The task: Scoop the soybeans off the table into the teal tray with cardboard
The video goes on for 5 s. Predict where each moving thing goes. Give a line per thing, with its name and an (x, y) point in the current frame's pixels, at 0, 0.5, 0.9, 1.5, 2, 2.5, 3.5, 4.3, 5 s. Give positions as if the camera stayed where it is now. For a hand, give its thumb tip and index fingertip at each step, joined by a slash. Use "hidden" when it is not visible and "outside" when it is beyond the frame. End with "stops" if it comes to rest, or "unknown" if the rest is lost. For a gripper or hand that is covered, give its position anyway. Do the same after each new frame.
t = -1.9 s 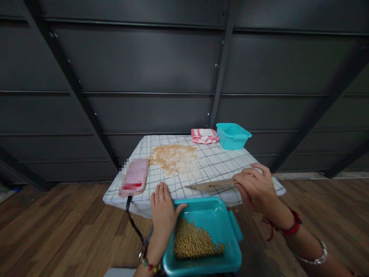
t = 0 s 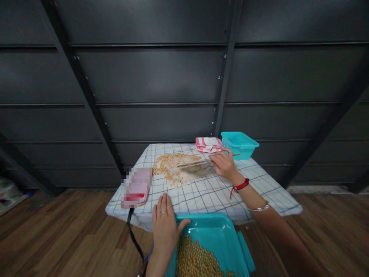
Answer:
brown cardboard piece: (204, 164) (204, 166) (203, 167) (204, 169) (202, 174) (206, 180) (206, 181) (213, 185) (217, 189)
right hand: (213, 160)/(207, 159) (215, 163)/(205, 161) (214, 164)/(205, 163) (214, 165)/(208, 165) (212, 172)/(205, 172) (217, 177)/(209, 177) (216, 179)/(208, 179) (225, 183)/(217, 181) (230, 187)/(221, 185)

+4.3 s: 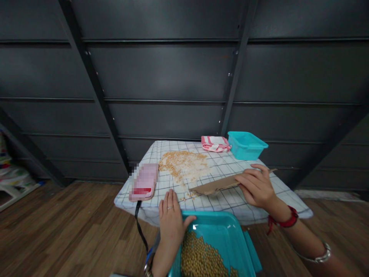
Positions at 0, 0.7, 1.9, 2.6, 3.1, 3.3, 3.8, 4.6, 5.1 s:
brown cardboard piece: (227, 183) (232, 187) (236, 191) (236, 191) (240, 196) (240, 191) (241, 194) (236, 185) (230, 185)
right hand: (240, 181)/(232, 179) (246, 186)/(236, 183) (251, 190)/(244, 189) (252, 190)/(244, 189) (257, 196)/(248, 194) (255, 190)/(247, 188) (255, 191)/(246, 190) (250, 183)/(241, 182) (243, 183)/(236, 182)

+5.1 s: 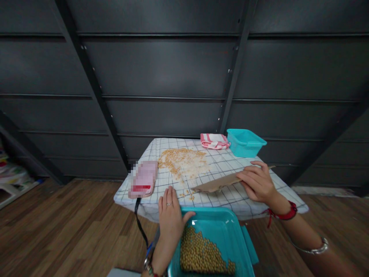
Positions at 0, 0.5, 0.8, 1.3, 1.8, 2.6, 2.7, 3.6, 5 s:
brown cardboard piece: (228, 181) (227, 188) (232, 194) (227, 188) (229, 182) (226, 177) (227, 178) (231, 185) (240, 168)
right hand: (242, 178)/(235, 178) (243, 184)/(235, 184) (250, 190)/(242, 189) (243, 184)/(236, 184) (243, 180)/(235, 180) (239, 173)/(232, 172) (240, 175)/(232, 174) (246, 183)/(237, 183) (247, 166)/(242, 165)

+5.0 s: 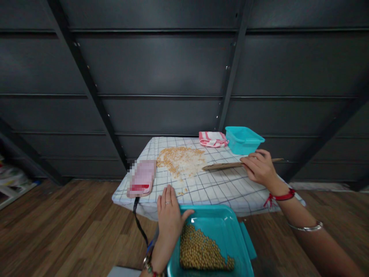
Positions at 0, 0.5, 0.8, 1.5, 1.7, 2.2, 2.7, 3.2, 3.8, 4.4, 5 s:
brown cardboard piece: (238, 165) (238, 169) (236, 174) (227, 178) (224, 180) (219, 184) (211, 182) (214, 183) (218, 182) (217, 183) (233, 191)
right hand: (244, 162)/(239, 162) (245, 167)/(239, 166) (247, 170)/(240, 169) unknown

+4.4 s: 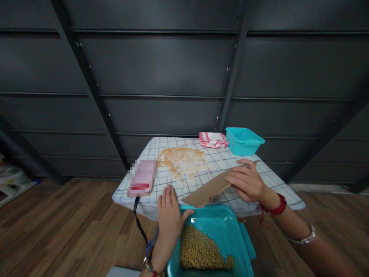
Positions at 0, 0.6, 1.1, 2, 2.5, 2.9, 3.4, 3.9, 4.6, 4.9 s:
brown cardboard piece: (218, 185) (234, 193) (228, 185) (230, 190) (228, 190) (228, 183) (227, 182) (232, 182) (244, 165) (243, 168)
right hand: (234, 181)/(225, 182) (253, 188)/(245, 188) (245, 182)/(238, 182) (249, 188)/(238, 189) (249, 189)/(237, 190) (249, 185)/(238, 185) (249, 184)/(236, 185) (252, 181)/(241, 182) (256, 162)/(246, 162) (258, 167)/(246, 167)

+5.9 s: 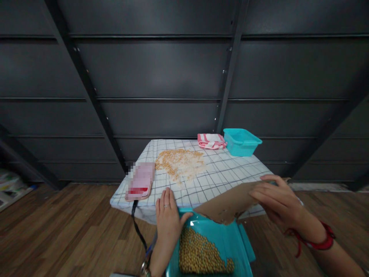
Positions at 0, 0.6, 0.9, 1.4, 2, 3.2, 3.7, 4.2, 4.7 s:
brown cardboard piece: (234, 202) (220, 188) (221, 181) (220, 171) (216, 172) (221, 184) (226, 185) (229, 180) (236, 183)
right hand: (262, 198)/(247, 197) (239, 186)/(226, 188) (237, 181)/(226, 183) (235, 169)/(224, 170) (232, 170)/(220, 170) (240, 182)/(228, 183) (244, 184)/(230, 185) (245, 179)/(233, 178) (252, 182)/(241, 184)

